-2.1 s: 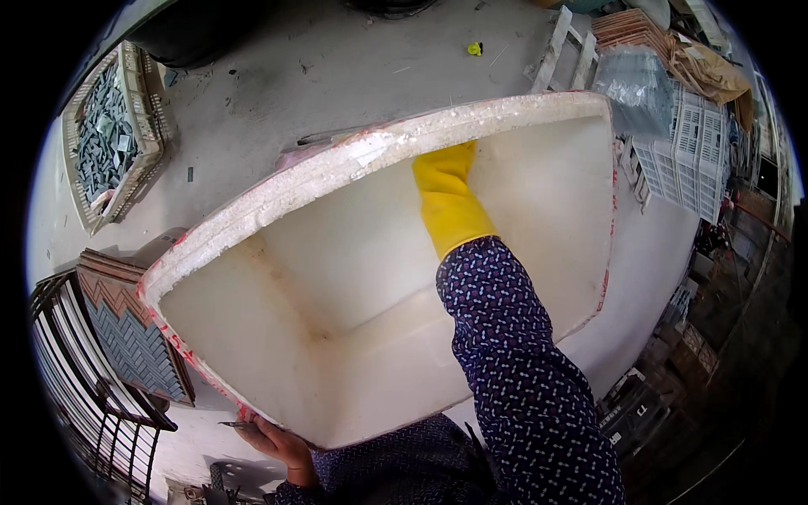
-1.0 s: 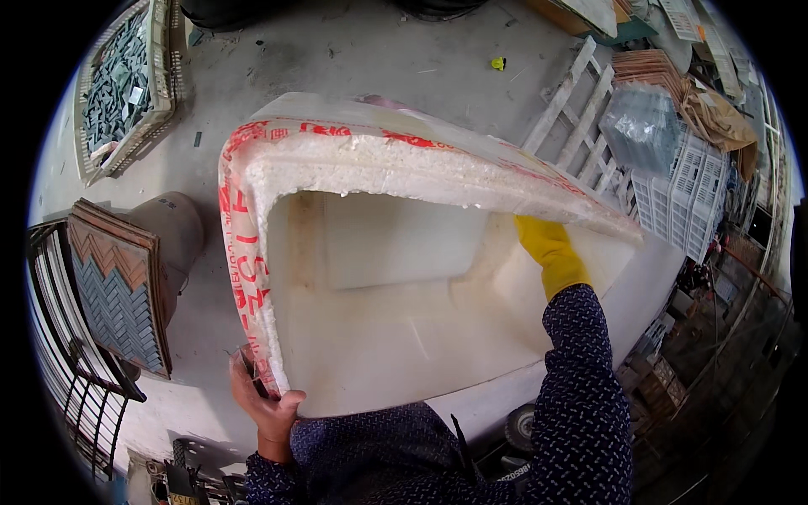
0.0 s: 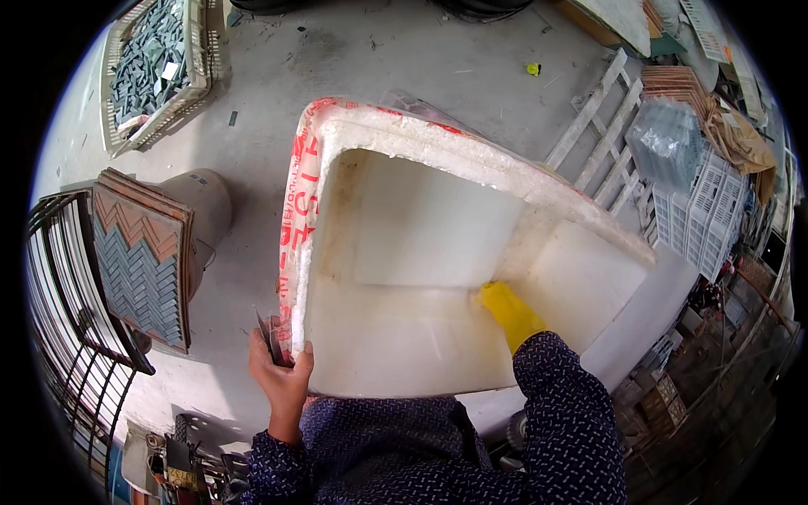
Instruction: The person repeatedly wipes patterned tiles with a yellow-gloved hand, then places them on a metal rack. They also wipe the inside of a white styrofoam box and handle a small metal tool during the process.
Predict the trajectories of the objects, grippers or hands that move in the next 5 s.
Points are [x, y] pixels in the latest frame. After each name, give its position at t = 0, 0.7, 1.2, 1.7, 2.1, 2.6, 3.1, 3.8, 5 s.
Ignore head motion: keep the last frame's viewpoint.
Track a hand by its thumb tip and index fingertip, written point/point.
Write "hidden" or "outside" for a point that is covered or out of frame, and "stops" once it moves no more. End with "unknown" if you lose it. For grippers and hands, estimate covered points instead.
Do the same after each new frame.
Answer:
white styrofoam box: [436, 259] [444, 221] [437, 223] [408, 222] [405, 223] [401, 221] [404, 225] [421, 214] [421, 214]
metal tweezers: [268, 337] [270, 315] [268, 328] [210, 325] [210, 324] [204, 328] [207, 328] [388, 226] [411, 197]
left hand: [307, 344]/[277, 322] [311, 323]/[276, 299] [306, 335]/[268, 314] [246, 323]/[213, 298] [247, 325]/[213, 296] [239, 320]/[203, 296] [237, 324]/[208, 298] [384, 243]/[380, 242] [397, 207]/[391, 206]
right hand: [479, 299]/[481, 297] [411, 249]/[399, 234] [367, 217]/[363, 180] [369, 202]/[372, 164] [419, 231]/[415, 200] [424, 234]/[411, 207] [328, 230]/[312, 205] [495, 217]/[493, 209] [440, 214]/[440, 208]

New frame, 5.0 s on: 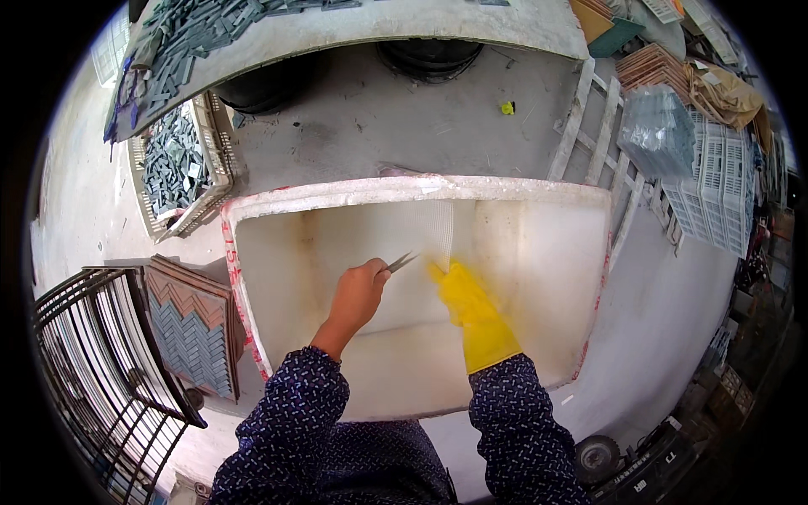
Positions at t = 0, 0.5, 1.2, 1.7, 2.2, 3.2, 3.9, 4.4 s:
metal tweezers: [398, 264] [268, 412] [244, 459] [284, 457] [287, 448] [288, 440] [291, 439] [298, 438]
white mesh sheet: [436, 240] [434, 303] [224, 384] [208, 348] [212, 340] [205, 337] [210, 333] [208, 330]
left hand: [386, 273]/[384, 274] [265, 429]/[271, 424] [242, 463]/[249, 462] [286, 466]/[293, 465] [289, 457]/[296, 457] [290, 453]/[297, 452] [293, 452]/[300, 451] [298, 447]/[304, 447]
right hand: [434, 272]/[436, 266] [463, 300]/[452, 279] [200, 403]/[201, 387] [180, 327]/[184, 331] [183, 313]/[187, 318] [171, 308]/[185, 308] [174, 292]/[188, 292] [221, 379]/[204, 372]

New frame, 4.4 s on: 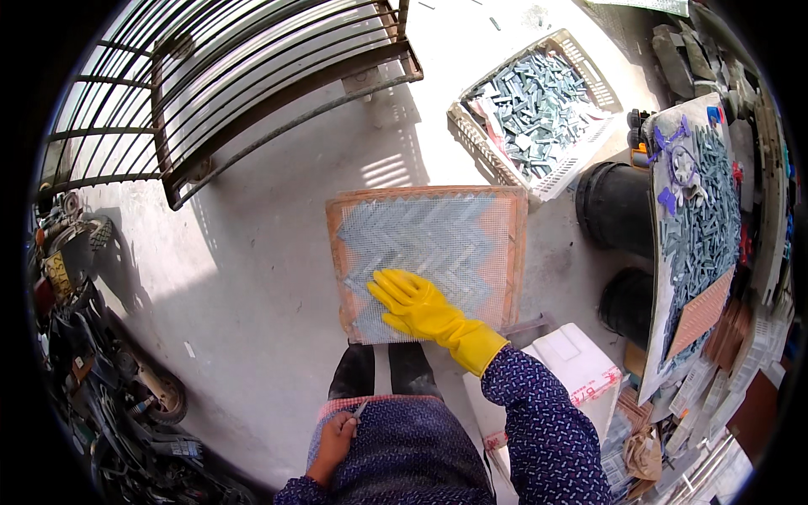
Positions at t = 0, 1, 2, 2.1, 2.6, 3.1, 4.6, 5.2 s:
metal tweezers: [359, 412] [330, 404] [320, 392] [328, 394] [328, 392] [336, 390] [325, 391] [331, 393]
left hand: [352, 420]/[357, 424] [322, 414]/[327, 418] [312, 400]/[316, 404] [320, 403]/[324, 409] [320, 401]/[324, 407] [328, 398]/[332, 404] [317, 399]/[321, 406] [325, 402]/[329, 406]
right hand: [387, 319]/[376, 287] [357, 243]/[374, 207] [427, 281]/[453, 254] [367, 305]/[380, 274] [387, 259]/[416, 226] [436, 224]/[469, 200] [427, 240]/[459, 205] [372, 282]/[385, 249]

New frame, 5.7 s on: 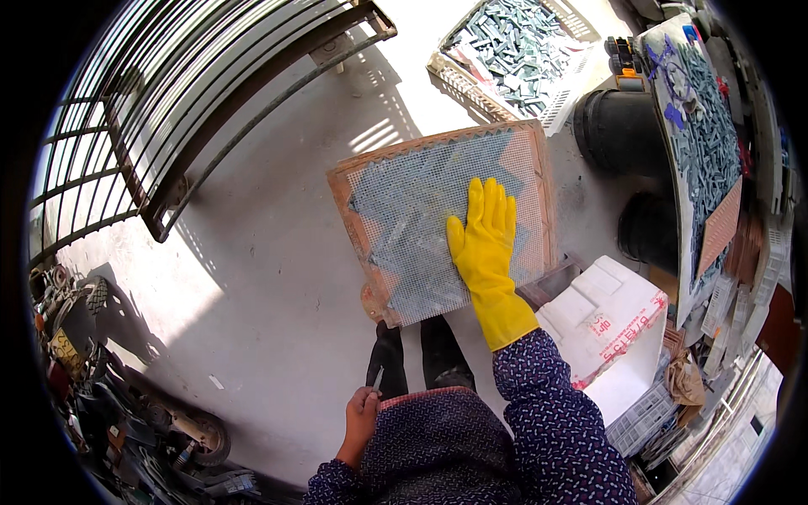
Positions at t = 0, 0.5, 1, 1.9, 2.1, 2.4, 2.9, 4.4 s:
metal tweezers: [377, 380] [354, 326] [386, 331] [388, 335] [387, 330] [376, 324] [368, 327] [366, 319]
left hand: [374, 392]/[379, 394] [365, 328]/[368, 319] [382, 312]/[390, 298] [380, 316]/[391, 300] [377, 316]/[388, 300] [374, 316]/[387, 298] [362, 316]/[379, 299] [362, 310]/[378, 297]
right hand: [452, 220]/[475, 185] [392, 242]/[398, 205] [400, 289]/[394, 263] [401, 285]/[387, 254] [456, 293]/[448, 261] [399, 283]/[405, 246] [489, 264]/[511, 229] [496, 240]/[524, 215]

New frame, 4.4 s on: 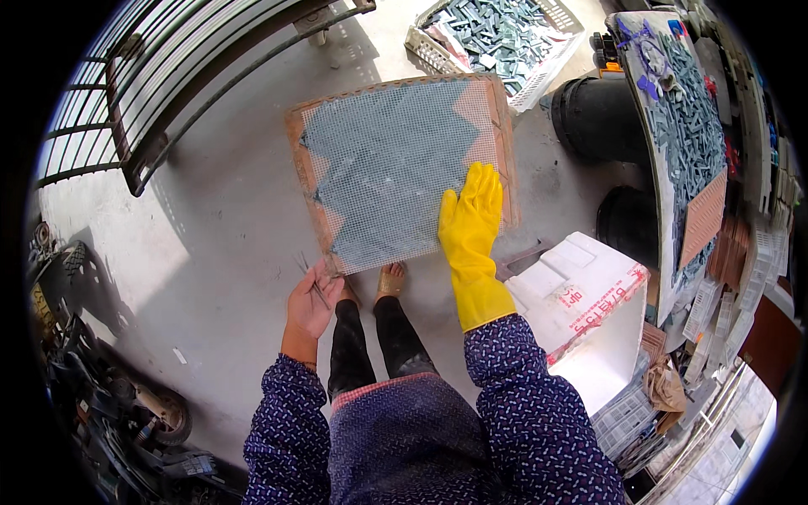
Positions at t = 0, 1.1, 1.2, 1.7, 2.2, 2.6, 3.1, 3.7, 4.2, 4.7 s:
left hand: [309, 268]/[327, 259] [311, 270]/[321, 266] [313, 269]/[323, 265] [310, 267]/[323, 264] [307, 265]/[329, 261] [303, 267]/[325, 262] [306, 271]/[326, 266] [311, 272]/[330, 262] [307, 267]/[329, 261] [327, 268]/[333, 259]
right hand: [448, 196]/[476, 169] [378, 282]/[360, 256] [371, 279]/[355, 251] [390, 256]/[380, 225] [432, 225]/[449, 193] [378, 236]/[388, 198] [320, 173]/[324, 132] [317, 243]/[315, 204] [411, 235]/[423, 193] [358, 164]/[368, 125]

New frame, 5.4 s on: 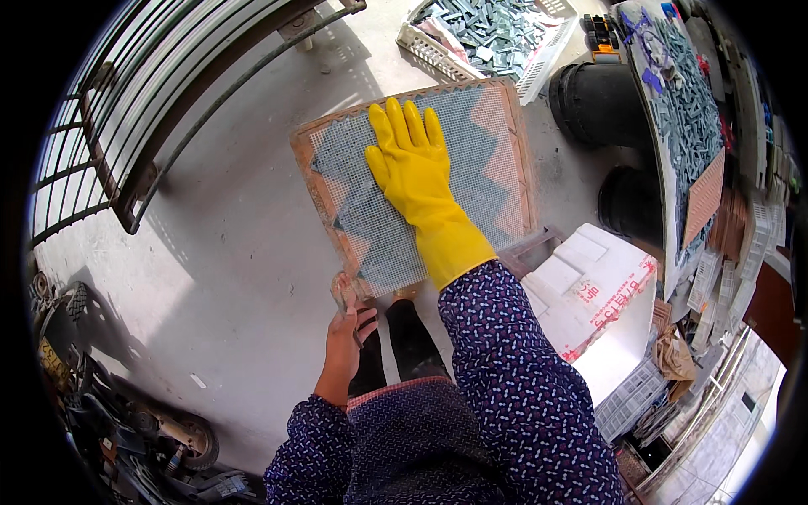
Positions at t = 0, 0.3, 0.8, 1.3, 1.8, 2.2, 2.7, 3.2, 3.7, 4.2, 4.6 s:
metal tweezers: [346, 313] [335, 330] [316, 330] [291, 327] [313, 312] [310, 283] [309, 281] [290, 250] stops
left hand: [350, 306]/[360, 296] [340, 327]/[352, 318] [324, 330]/[336, 322] [301, 327]/[311, 319] [328, 305]/[334, 299] [326, 277]/[328, 274] [325, 274]/[329, 272] [305, 242]/[315, 240] [305, 237]/[318, 239] [305, 238]/[332, 223] [305, 244]/[336, 229]
right hand: [381, 157]/[385, 118] [418, 245]/[418, 211] [359, 203]/[360, 168] [410, 125]/[426, 90] [411, 187]/[421, 151] [450, 225]/[459, 191] [447, 232]/[461, 200] [429, 215]/[447, 182] [459, 328]/[453, 306] [385, 238]/[377, 199] [425, 236]/[423, 198]

